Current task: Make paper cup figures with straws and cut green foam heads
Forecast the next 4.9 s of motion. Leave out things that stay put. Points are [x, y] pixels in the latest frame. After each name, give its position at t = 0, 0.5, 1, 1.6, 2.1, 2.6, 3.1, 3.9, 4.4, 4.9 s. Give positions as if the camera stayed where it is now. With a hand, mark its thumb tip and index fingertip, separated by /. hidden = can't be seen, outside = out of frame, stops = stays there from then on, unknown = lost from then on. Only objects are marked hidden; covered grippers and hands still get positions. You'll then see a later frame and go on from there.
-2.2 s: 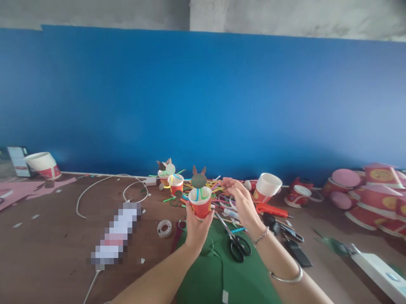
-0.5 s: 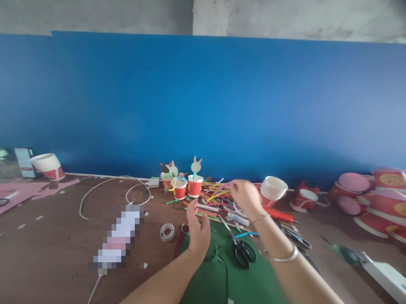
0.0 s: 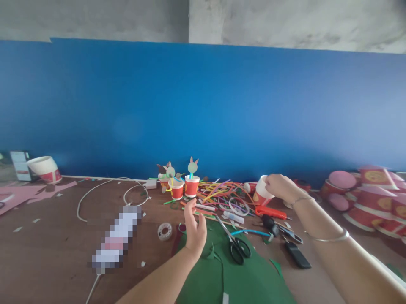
red and white paper cup: [265, 185] [264, 184] [268, 177] [218, 215] [199, 222] [208, 224] [207, 220] [208, 225] [209, 217] [207, 215]
black-handled scissors: [234, 242] [234, 242] [234, 242] [234, 242] [227, 234] [239, 243] [234, 250] [230, 249] [233, 250] [234, 240]
left hand: [199, 213]/[195, 201] [199, 214]/[196, 202] [198, 213]/[196, 202] [218, 219]/[206, 201] [202, 214]/[195, 205] [208, 220]/[197, 201] [203, 220]/[203, 219] [204, 220]/[206, 219] [206, 222]/[207, 224] [205, 222]/[208, 224]
right hand: [270, 186]/[267, 189] [271, 185]/[269, 187] [273, 176]/[271, 180] [230, 210]/[224, 208] [234, 242]/[224, 224] [226, 230]/[221, 213] [224, 236]/[214, 221] [220, 235]/[210, 220] [223, 240]/[213, 223] [221, 234]/[211, 229]

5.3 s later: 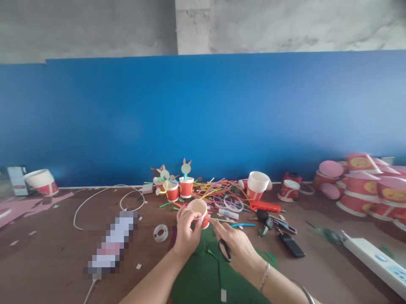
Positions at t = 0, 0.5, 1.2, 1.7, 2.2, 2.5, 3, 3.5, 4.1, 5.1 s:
red and white paper cup: [199, 213] [198, 213] [198, 213] [199, 213] [200, 213] [201, 214] [201, 214] [200, 212] [208, 217] [197, 213]
black-handled scissors: [222, 241] [223, 239] [225, 234] [221, 243] [221, 242] [226, 237] [220, 244] [227, 235] [229, 236] [222, 254]
left hand: [199, 218]/[201, 220] [200, 219]/[202, 222] [199, 219]/[202, 222] [200, 219]/[203, 222] [202, 220]/[204, 223] [202, 220]/[205, 224] [203, 221]/[206, 225] [199, 218]/[202, 220] [205, 223]/[200, 207] [206, 217]/[198, 206]
right hand: [216, 238]/[207, 224] [216, 237]/[208, 225] [215, 233]/[207, 227] [215, 238]/[208, 227] [217, 239]/[209, 225] [215, 228]/[206, 228] [219, 242]/[210, 225] [215, 225]/[208, 234] [209, 230]/[213, 218] unknown

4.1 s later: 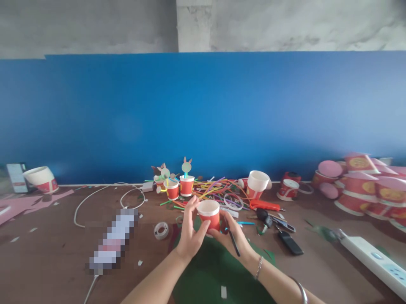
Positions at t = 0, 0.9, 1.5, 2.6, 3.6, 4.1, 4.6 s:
red and white paper cup: [209, 215] [198, 212] [189, 207] [189, 208] [189, 208] [191, 208] [195, 213]
black-handled scissors: [230, 234] [224, 252] [221, 264] stops
long wooden stick: [221, 218] [221, 218] [221, 218] [211, 187] [231, 247] [216, 231] [230, 230]
left hand: [205, 221]/[200, 205] [206, 215]/[198, 205] [197, 209]/[186, 202] [197, 208]/[187, 200] [196, 211]/[187, 202] [197, 212]/[186, 201] [193, 210]/[190, 202]

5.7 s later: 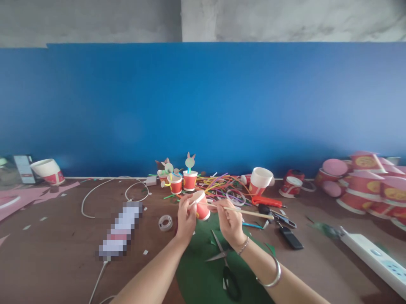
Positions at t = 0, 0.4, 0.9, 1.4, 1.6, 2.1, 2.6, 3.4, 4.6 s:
red and white paper cup: [200, 205] [200, 205] [202, 207] [203, 203] [204, 210] [205, 211] [207, 215] stops
long wooden stick: [241, 211] [241, 215] [221, 220] [224, 227] [245, 212] [232, 204] stops
left hand: [194, 203]/[197, 200] [194, 203]/[196, 204] [200, 207]/[198, 203] [209, 212]/[194, 192] [210, 214]/[204, 198] [214, 220]/[204, 202] [218, 226]/[207, 202] [218, 228]/[205, 203] [218, 229]/[205, 202]
right hand: [219, 207]/[210, 209] [217, 207]/[211, 213] [212, 214]/[204, 210] [215, 219]/[208, 220] [225, 205]/[217, 209] [225, 200]/[221, 208] [228, 199]/[222, 207] [235, 198]/[230, 213] [233, 197]/[230, 213]

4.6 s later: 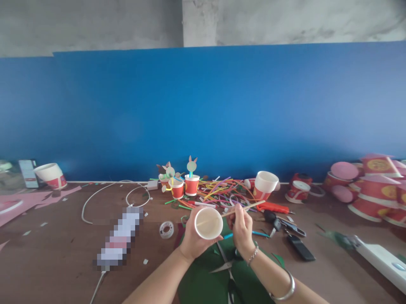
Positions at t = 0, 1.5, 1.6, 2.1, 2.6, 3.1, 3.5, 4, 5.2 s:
red and white paper cup: [208, 224] [207, 220] [207, 220] [207, 220] [205, 219] [203, 218] [202, 216] [199, 214] [203, 207]
long wooden stick: [233, 212] [230, 212] [230, 212] [232, 213] [232, 215] [233, 216] [228, 215] [232, 218] [219, 247]
left hand: [222, 238]/[207, 208] [219, 234]/[203, 204] [220, 234]/[203, 205] [218, 233]/[202, 205] [216, 229]/[202, 205] [216, 226]/[208, 210] [213, 224]/[204, 209] [210, 219]/[198, 203] [210, 217]/[202, 200]
right hand: [237, 203]/[234, 220] [235, 205]/[231, 221] [235, 205]/[231, 221] [236, 206]/[231, 223] [235, 209]/[231, 226] [234, 211]/[229, 228] [233, 209]/[227, 226] [231, 212]/[223, 227] [209, 223]/[211, 222]

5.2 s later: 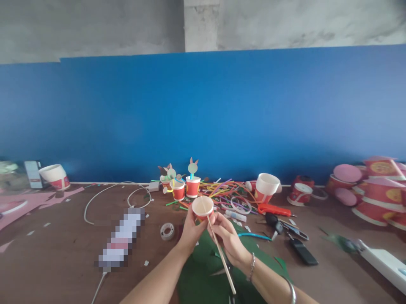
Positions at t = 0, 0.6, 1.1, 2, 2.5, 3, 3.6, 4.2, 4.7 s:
black-handled scissors: [230, 273] [230, 273] [230, 273] [230, 273] [230, 273] [230, 273] [230, 273] [225, 262] [220, 221]
long wooden stick: [219, 249] [223, 245] [224, 246] [229, 252] [230, 251] [233, 249] [255, 243] [245, 240] [245, 240]
right hand: [210, 226]/[212, 224] [211, 224]/[210, 229] [210, 224]/[210, 231] [209, 218]/[207, 225] [209, 218]/[207, 225] [209, 216]/[207, 224] [239, 222]/[237, 223] [233, 266]/[215, 246] [227, 221]/[215, 205]

